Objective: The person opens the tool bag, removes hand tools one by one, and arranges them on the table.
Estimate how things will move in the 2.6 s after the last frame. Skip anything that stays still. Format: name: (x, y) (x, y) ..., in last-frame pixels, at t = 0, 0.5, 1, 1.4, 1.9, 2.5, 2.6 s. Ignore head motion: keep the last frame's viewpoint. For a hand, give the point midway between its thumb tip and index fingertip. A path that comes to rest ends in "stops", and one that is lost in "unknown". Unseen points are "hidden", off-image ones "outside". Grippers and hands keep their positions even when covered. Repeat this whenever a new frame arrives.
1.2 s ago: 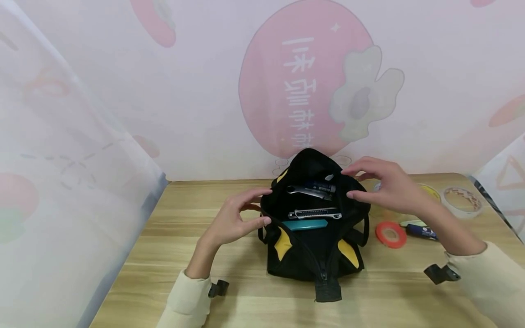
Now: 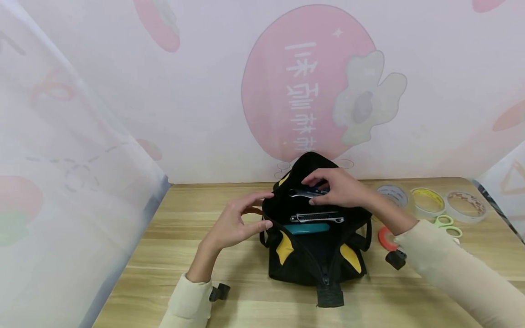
black and silver utility knife: (317, 218) (317, 218) (317, 218) (313, 217) (313, 220) (309, 202) (311, 200)

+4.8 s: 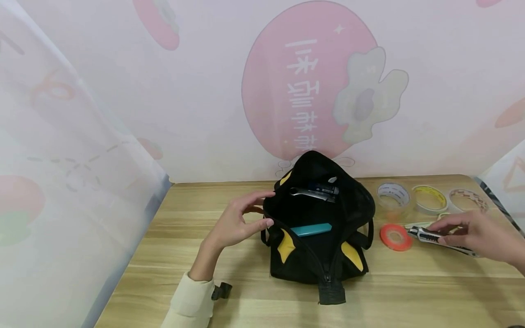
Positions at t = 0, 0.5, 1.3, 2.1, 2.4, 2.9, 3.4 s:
right hand: (420, 235) (421, 241) (418, 232) (384, 206) (368, 193) (344, 192) (323, 192)

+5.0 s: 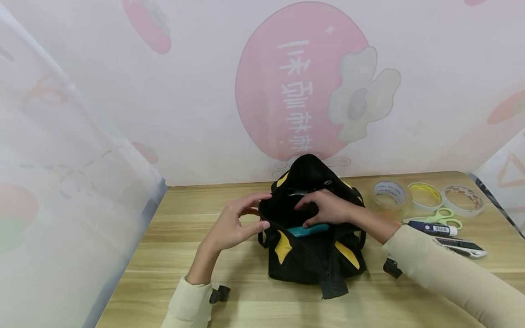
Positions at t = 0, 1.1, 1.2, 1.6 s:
teal utility knife: (308, 231) (305, 222) (305, 219) (306, 205)

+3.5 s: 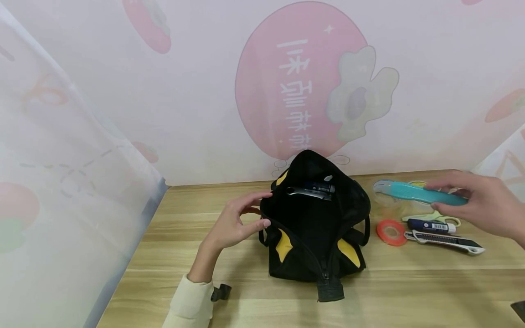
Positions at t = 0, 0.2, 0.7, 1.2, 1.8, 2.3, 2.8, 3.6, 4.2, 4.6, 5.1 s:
teal utility knife: (421, 194) (437, 200) (438, 230) (425, 250) (423, 253) (405, 253) stops
right hand: (418, 197) (430, 203) (431, 231) (418, 252) (415, 256) (405, 237) (375, 219) (336, 195) (307, 190) (296, 191) (291, 192)

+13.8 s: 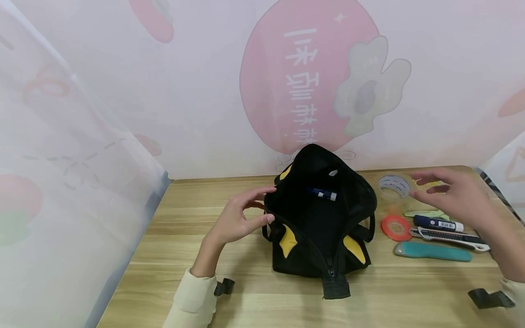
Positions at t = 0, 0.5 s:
right hand: (398, 185) (368, 178)

